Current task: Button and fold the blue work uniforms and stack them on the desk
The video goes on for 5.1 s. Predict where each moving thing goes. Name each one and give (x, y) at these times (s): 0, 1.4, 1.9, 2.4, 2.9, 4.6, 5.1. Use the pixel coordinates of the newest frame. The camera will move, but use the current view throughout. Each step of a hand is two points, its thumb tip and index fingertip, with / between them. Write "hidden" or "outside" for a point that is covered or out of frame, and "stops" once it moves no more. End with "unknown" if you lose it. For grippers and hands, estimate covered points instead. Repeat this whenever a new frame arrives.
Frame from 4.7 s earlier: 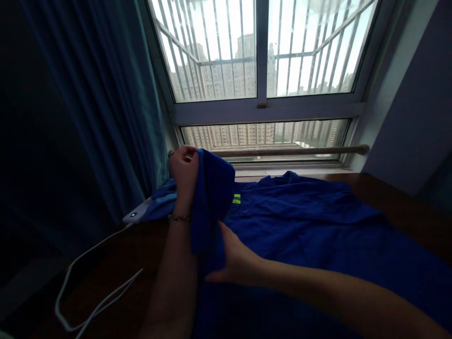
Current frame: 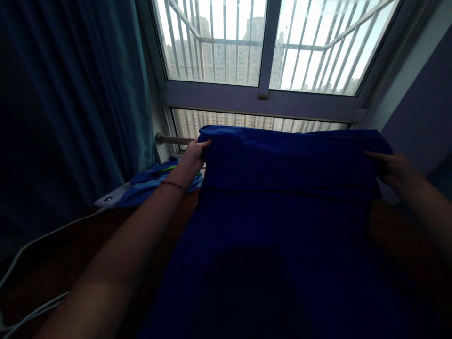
dark blue work shirt with white logo: (286, 226) (283, 322) (281, 324) outside (288, 314) (404, 244) (404, 244)
left hand: (214, 140)/(213, 137) (167, 288)/(187, 245) (136, 315)/(138, 312) outside/(209, 304) outside/(283, 314) (213, 306)/(214, 276) (212, 306)/(213, 278)
right hand: (366, 151)/(365, 149) (397, 269)/(383, 252) unknown

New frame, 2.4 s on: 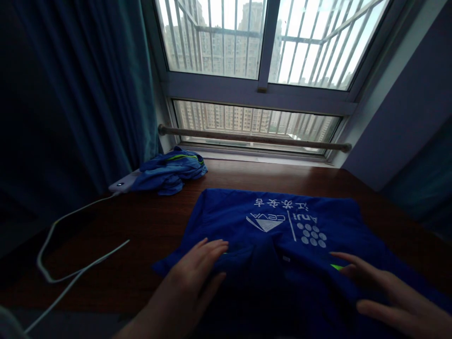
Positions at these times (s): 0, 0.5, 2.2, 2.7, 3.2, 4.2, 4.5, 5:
dark blue work shirt with white logo: (282, 254) (283, 251) (376, 214) (376, 215) (370, 209) (339, 186) stops
left hand: (216, 277)/(226, 249) (273, 292)/(280, 259) (224, 261)/(224, 241) (224, 261)/(223, 242) (225, 272)/(232, 245) unknown
right hand: (349, 297)/(331, 258) (324, 242)/(319, 238) (342, 209)/(358, 210) (345, 204)/(360, 206) (346, 208)/(362, 205) (241, 252)/(233, 230) (239, 248)/(232, 230) (240, 248)/(231, 230)

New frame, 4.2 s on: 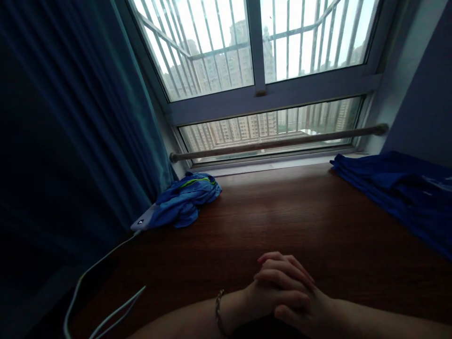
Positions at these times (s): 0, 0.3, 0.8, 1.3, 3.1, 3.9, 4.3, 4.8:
right hand: (276, 317)/(258, 279) (272, 309)/(257, 278) (274, 307)/(257, 278) stops

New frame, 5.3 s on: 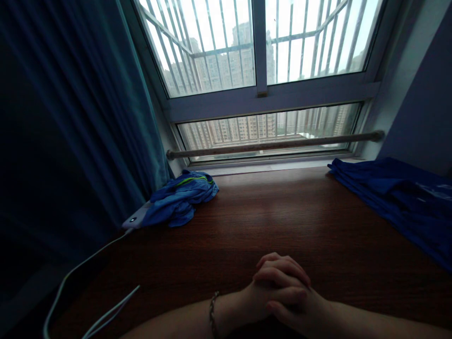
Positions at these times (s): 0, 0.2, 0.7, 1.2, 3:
left hand: (300, 293)/(309, 286) (297, 295)/(310, 288) (300, 304)/(312, 295) (299, 299)/(311, 290) (304, 297)/(310, 277)
right hand: (271, 309)/(255, 282) (271, 309)/(254, 283) (271, 308)/(255, 281) (272, 311)/(255, 281) (273, 304)/(259, 266)

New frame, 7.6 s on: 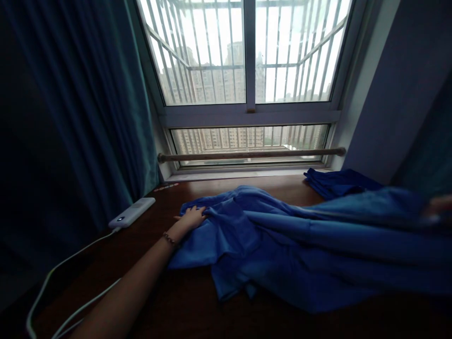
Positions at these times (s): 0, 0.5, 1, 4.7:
light blue work shirt with neon stripe: (282, 247) (277, 254) (283, 235) (252, 269)
left hand: (209, 214)/(207, 209) (220, 198)/(216, 195) (212, 187)/(211, 188) unknown

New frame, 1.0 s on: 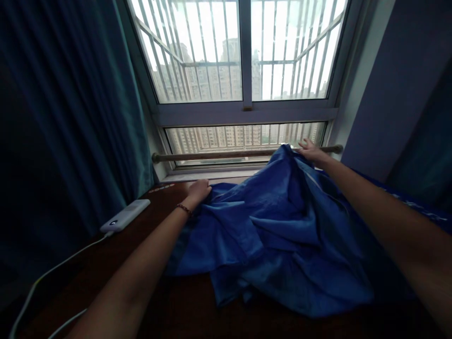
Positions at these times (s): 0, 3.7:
light blue work shirt with neon stripe: (282, 235) (252, 271)

